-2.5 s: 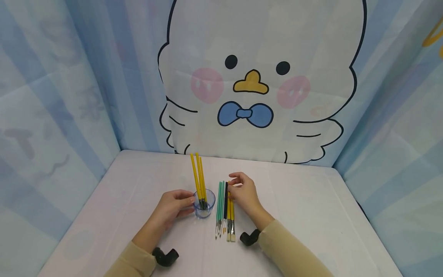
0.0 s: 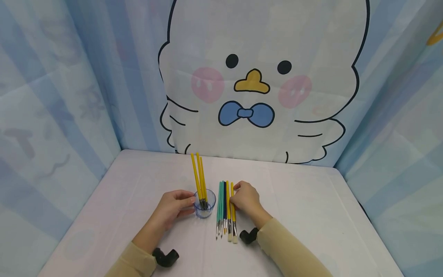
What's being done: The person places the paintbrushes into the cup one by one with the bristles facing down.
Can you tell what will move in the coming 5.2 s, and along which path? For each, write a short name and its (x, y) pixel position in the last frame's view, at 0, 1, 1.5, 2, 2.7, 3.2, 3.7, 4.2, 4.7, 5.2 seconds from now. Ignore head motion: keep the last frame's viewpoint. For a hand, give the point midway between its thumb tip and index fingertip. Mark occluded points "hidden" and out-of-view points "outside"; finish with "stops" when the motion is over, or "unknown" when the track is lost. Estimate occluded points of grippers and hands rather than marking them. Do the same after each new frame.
yellow flat paintbrush: (233, 212) (236, 209) (235, 203) (232, 196) (229, 187) (224, 178) (220, 171) (214, 175) (210, 181) (208, 183)
right hand: (234, 194) (235, 188) (235, 182) (233, 176) (232, 167) (229, 160) (227, 154) (218, 158) (212, 163) (210, 166)

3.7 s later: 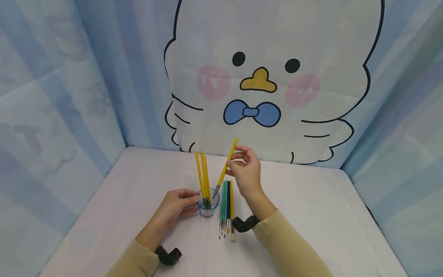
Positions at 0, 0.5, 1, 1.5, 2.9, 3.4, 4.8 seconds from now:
yellow flat paintbrush: (224, 171) (219, 175) (214, 181) stops
right hand: (231, 154) (223, 158) (217, 163) (215, 165) (221, 170) (225, 173) (236, 185)

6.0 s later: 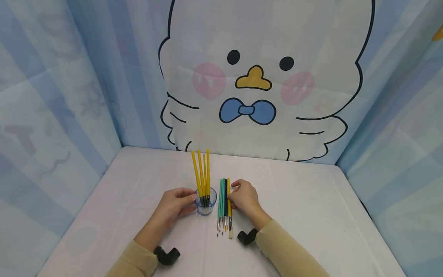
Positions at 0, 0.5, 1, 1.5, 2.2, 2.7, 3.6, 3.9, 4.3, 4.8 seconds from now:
wide yellow flat paintbrush: (229, 208) (230, 208) (232, 208) (234, 207) (233, 206) (233, 204) (231, 198) (231, 193) (228, 187) (225, 179)
right hand: (231, 191) (232, 191) (232, 192) (232, 191) (234, 189) (232, 187) (233, 179) (233, 174) (233, 168) (233, 162)

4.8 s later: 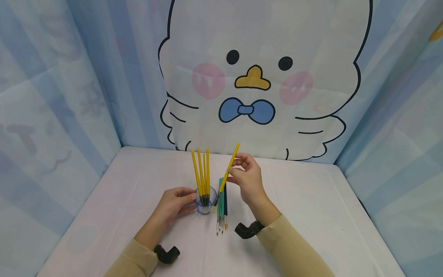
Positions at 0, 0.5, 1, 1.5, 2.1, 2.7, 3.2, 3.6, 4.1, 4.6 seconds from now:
wide yellow flat paintbrush: (225, 178) (224, 172) (219, 176) (216, 177) (213, 180) (210, 181) stops
right hand: (232, 162) (232, 158) (226, 160) (221, 162) (217, 165) (213, 166) (211, 170) (213, 173) (218, 175) (223, 177)

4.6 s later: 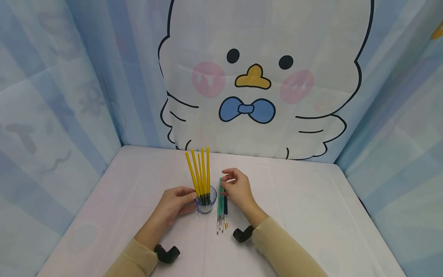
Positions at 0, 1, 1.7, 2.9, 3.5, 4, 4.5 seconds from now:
right hand: (223, 176) (230, 181) (229, 188) (230, 190) stops

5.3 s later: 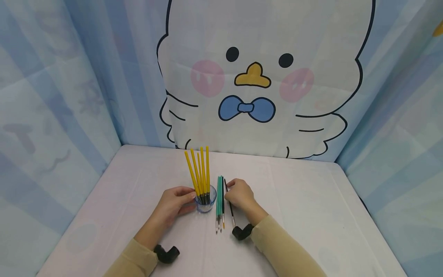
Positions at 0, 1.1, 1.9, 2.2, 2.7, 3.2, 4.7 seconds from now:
thin black paintbrush: (230, 204) (229, 193) (231, 183) (233, 179) (234, 171) (229, 168) (212, 183)
right hand: (229, 191) (231, 181) (237, 171) (240, 167) (242, 161) (235, 159) (217, 172)

